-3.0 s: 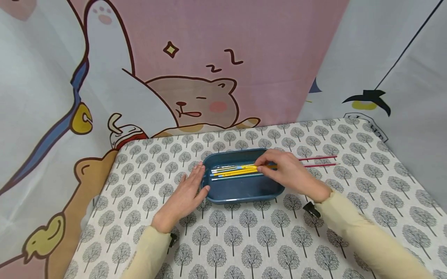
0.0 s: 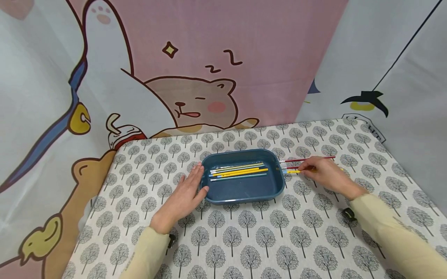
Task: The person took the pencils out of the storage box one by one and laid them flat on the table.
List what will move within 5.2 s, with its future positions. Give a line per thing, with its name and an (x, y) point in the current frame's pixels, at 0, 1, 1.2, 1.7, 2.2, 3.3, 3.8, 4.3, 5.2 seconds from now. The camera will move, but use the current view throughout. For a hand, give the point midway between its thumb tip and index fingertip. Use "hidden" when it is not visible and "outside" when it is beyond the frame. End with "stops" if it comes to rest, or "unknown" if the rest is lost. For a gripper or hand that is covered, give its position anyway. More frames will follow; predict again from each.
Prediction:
right hand: (306, 173) (305, 175) (305, 175) (305, 175) (306, 174) (310, 154) (284, 156) (249, 166) (228, 178)

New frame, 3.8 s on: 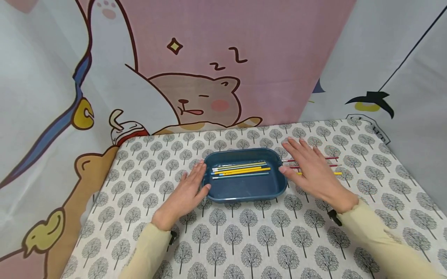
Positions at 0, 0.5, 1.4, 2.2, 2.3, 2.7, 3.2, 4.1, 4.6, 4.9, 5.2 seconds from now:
right hand: (287, 156) (252, 165) (230, 177) (231, 181) (231, 182) (233, 184) (235, 185) (236, 184) (235, 181) (235, 178) (236, 176)

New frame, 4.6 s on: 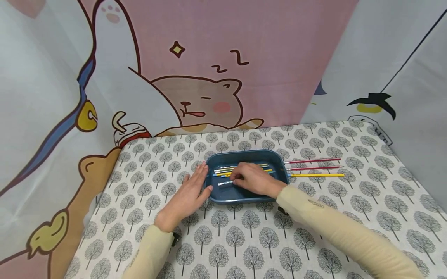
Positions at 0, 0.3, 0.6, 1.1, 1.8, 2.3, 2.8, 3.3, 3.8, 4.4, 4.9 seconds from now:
thin teal brush pencil: (247, 177) (248, 174) (248, 173) (251, 171) (262, 170) (274, 170) (286, 171) (302, 172) (313, 174) (325, 176) (327, 177)
right hand: (237, 183) (237, 179) (238, 178) (240, 175) (251, 176) (263, 176) (277, 175) (293, 175) (302, 175) (313, 177) (317, 179)

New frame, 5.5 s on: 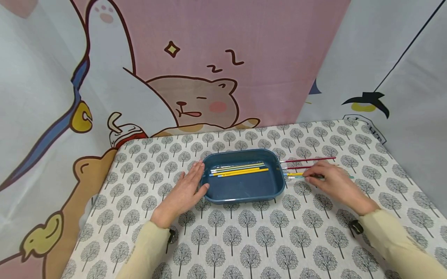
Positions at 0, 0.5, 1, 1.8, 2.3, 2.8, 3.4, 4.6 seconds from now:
right hand: (311, 179) (309, 179) (306, 180) (305, 181) (305, 182) (305, 183) (306, 182) (300, 164)

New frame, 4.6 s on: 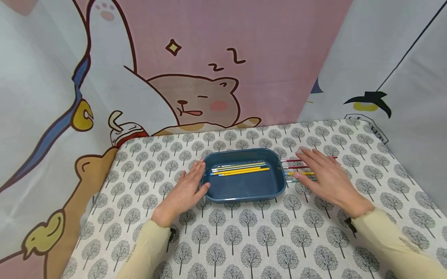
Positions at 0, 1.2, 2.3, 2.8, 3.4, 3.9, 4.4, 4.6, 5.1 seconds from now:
right hand: (301, 164) (252, 165) (230, 174) (230, 175) (231, 177) (233, 180) (235, 184) (236, 185) (238, 189)

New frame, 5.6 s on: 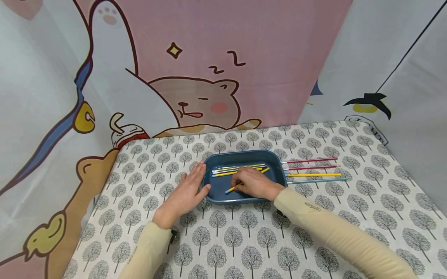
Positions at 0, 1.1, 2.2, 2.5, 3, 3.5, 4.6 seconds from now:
yellow pencil with blue tip: (247, 181) (249, 175) (259, 171) (267, 172) (282, 172) (298, 175) (322, 182)
right hand: (239, 190) (236, 182) (245, 177) (252, 177) (267, 176) (283, 177) (307, 184)

